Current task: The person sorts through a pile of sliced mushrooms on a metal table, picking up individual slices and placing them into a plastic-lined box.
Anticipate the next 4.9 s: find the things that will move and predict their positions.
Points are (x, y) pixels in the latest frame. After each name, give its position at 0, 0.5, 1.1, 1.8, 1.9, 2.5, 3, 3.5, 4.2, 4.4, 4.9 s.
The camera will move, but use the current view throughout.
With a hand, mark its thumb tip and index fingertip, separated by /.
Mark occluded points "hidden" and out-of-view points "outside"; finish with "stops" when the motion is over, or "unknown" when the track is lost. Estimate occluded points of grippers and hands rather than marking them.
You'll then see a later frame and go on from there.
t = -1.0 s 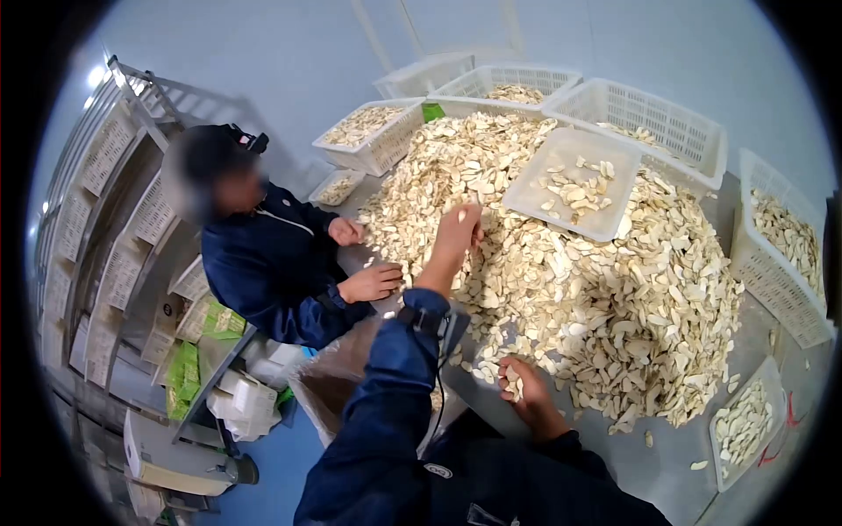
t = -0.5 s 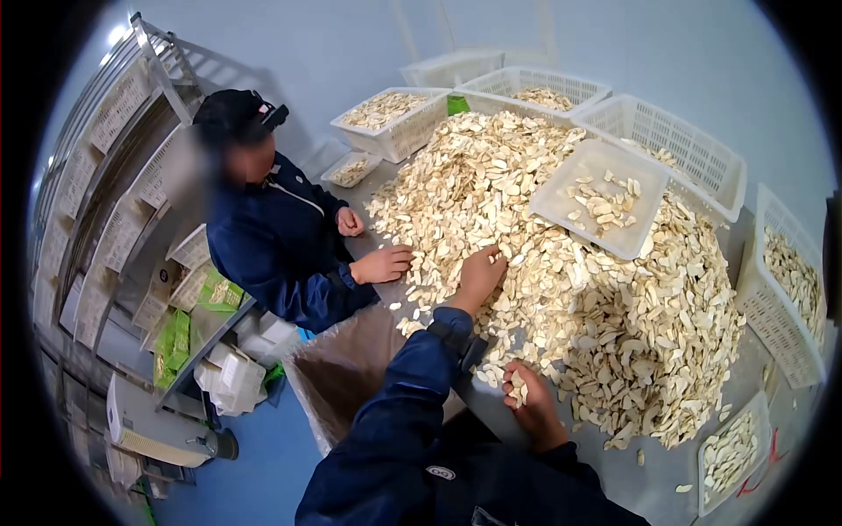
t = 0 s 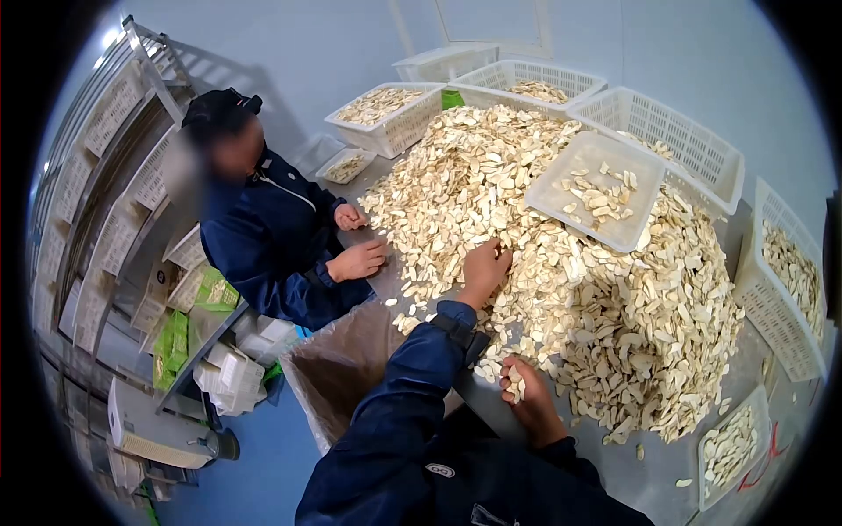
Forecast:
pale mushroom slice: hidden (495, 245) (481, 274) (479, 233) (509, 192) hidden hidden hidden hidden hidden hidden
left hand: (510, 252)/(500, 247) (504, 243)/(500, 239) (495, 275)/(491, 270) (496, 224)/(489, 220) (531, 185)/(519, 173) (537, 327)/(542, 344) (490, 291)/(489, 287) (482, 308)/(480, 307) (489, 312)/(482, 315) (464, 299)/(471, 315) (471, 328)/(472, 323)
right hand: (518, 362)/(508, 363) (519, 362)/(507, 363) (518, 362)/(509, 363) (520, 363)/(508, 363) (520, 364)/(508, 362) (543, 350)/(517, 347) (533, 357)/(520, 357) stops

